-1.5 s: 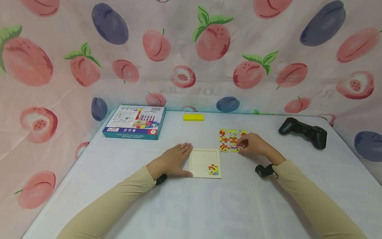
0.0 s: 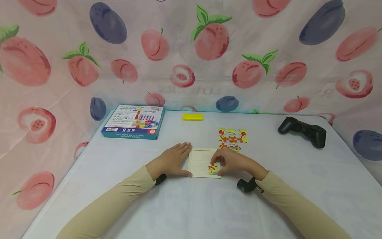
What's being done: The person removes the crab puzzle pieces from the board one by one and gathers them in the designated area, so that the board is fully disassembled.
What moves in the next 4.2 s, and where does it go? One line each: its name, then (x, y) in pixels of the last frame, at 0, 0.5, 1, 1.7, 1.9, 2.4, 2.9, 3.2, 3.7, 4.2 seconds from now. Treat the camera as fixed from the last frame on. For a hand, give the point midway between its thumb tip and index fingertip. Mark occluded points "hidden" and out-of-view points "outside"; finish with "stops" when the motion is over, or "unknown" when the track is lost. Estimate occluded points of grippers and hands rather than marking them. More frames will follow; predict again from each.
colorful crab puzzle corner piece: (213, 169) (213, 169) (213, 169) (212, 169) (211, 169) (211, 168) (211, 166) (218, 164) (246, 151) (247, 148)
right hand: (215, 169) (216, 169) (214, 171) (212, 170) (212, 170) (211, 171) (214, 166) (221, 164) (249, 153) (251, 149)

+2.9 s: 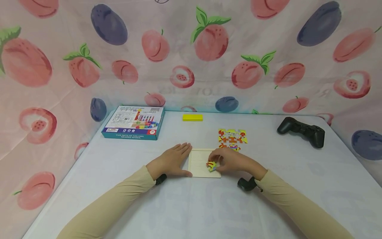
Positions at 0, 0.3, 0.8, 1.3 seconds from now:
colorful crab puzzle corner piece: (211, 166) (218, 164) (245, 151) (246, 148)
right hand: (214, 166) (221, 164) (248, 153) (250, 149)

